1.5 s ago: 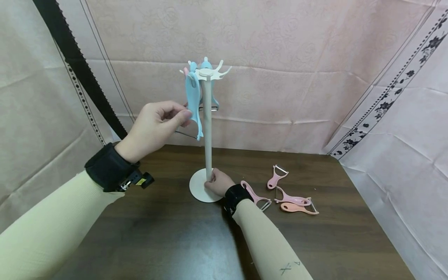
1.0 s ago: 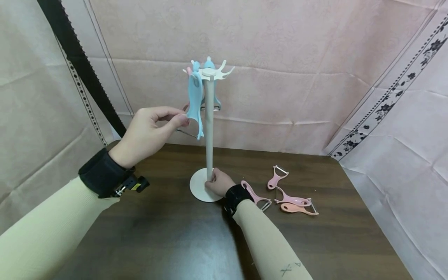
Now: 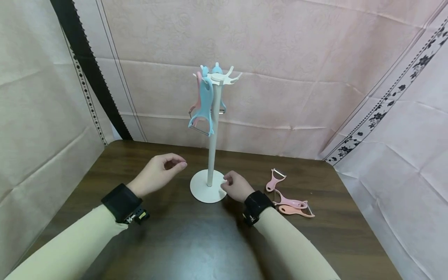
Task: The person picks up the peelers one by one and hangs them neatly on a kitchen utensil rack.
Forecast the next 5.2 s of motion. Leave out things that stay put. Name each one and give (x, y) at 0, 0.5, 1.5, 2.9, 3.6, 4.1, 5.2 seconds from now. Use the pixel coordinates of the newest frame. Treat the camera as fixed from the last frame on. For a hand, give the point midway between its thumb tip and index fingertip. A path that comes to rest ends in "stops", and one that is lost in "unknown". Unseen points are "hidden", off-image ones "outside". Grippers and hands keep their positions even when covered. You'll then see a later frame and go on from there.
pink peeler: (254, 198) (254, 198) (249, 194) (244, 192) (248, 177) (252, 127) (243, 82)
left hand: (184, 165) (192, 175) (213, 183) stops
right hand: (221, 182) (242, 186) (250, 193) (249, 199) (253, 183) (250, 132) (236, 89)

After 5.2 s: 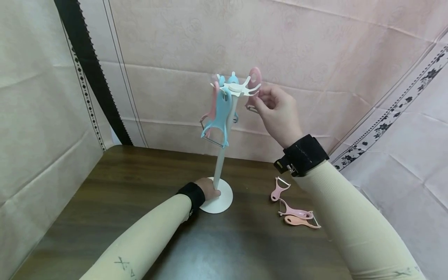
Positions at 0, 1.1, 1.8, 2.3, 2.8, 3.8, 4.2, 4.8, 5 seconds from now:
pink peeler: (255, 89) (248, 96) (244, 102) stops
right hand: (251, 97) (247, 102) (242, 110) (244, 109) (257, 110) (276, 180) (275, 185) (277, 192) (277, 193)

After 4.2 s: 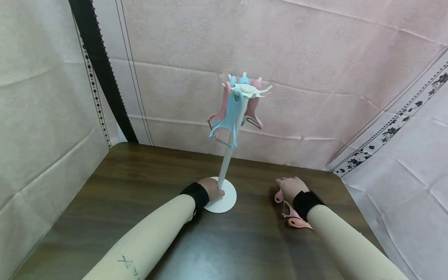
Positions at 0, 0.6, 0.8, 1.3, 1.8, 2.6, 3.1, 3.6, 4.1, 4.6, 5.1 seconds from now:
pink peeler: (281, 194) (280, 193) (279, 193) (277, 191) (276, 188) (274, 180) (278, 153) (284, 125) (279, 106) (274, 100) (265, 105)
right hand: (279, 186) (281, 193) (281, 194) (283, 195) (282, 192) (279, 184) (280, 160) (283, 134) (279, 116) (274, 111) (266, 117)

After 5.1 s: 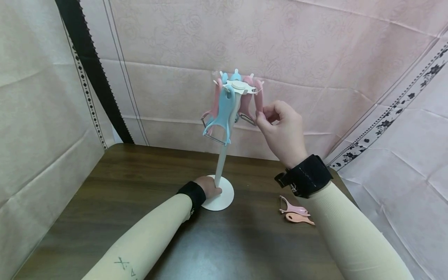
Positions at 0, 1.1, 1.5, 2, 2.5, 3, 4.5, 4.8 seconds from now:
pink peeler: (259, 102) (249, 108) stops
pink peeler: (294, 208) (294, 208) (294, 208) (294, 208) (294, 208) (294, 209) (291, 204) (292, 191)
right hand: (259, 113) (251, 118) (264, 124) (271, 166) (296, 202) (302, 210) (300, 210) (297, 198)

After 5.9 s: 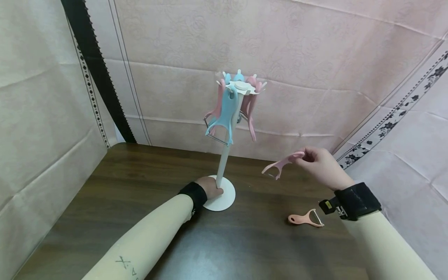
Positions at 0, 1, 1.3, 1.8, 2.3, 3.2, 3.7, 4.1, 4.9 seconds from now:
pink peeler: (283, 163) (272, 141) (267, 130) (261, 116) (258, 115) (252, 117) stops
right hand: (292, 161) (275, 131) (272, 118) (266, 104) (261, 100) (256, 104) (256, 107) (262, 112) (276, 177)

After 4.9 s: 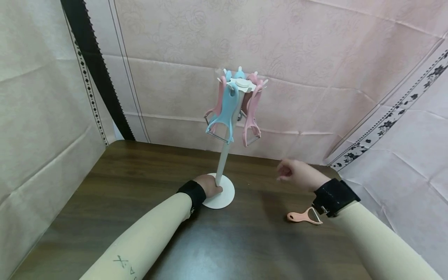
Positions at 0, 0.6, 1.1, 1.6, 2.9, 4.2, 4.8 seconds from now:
orange peeler: (304, 217) (304, 217) (296, 217) (296, 215) (301, 217) (290, 152) (272, 127)
right hand: (276, 175) (293, 210) (296, 215) (299, 217) (303, 218) (289, 154) (274, 129)

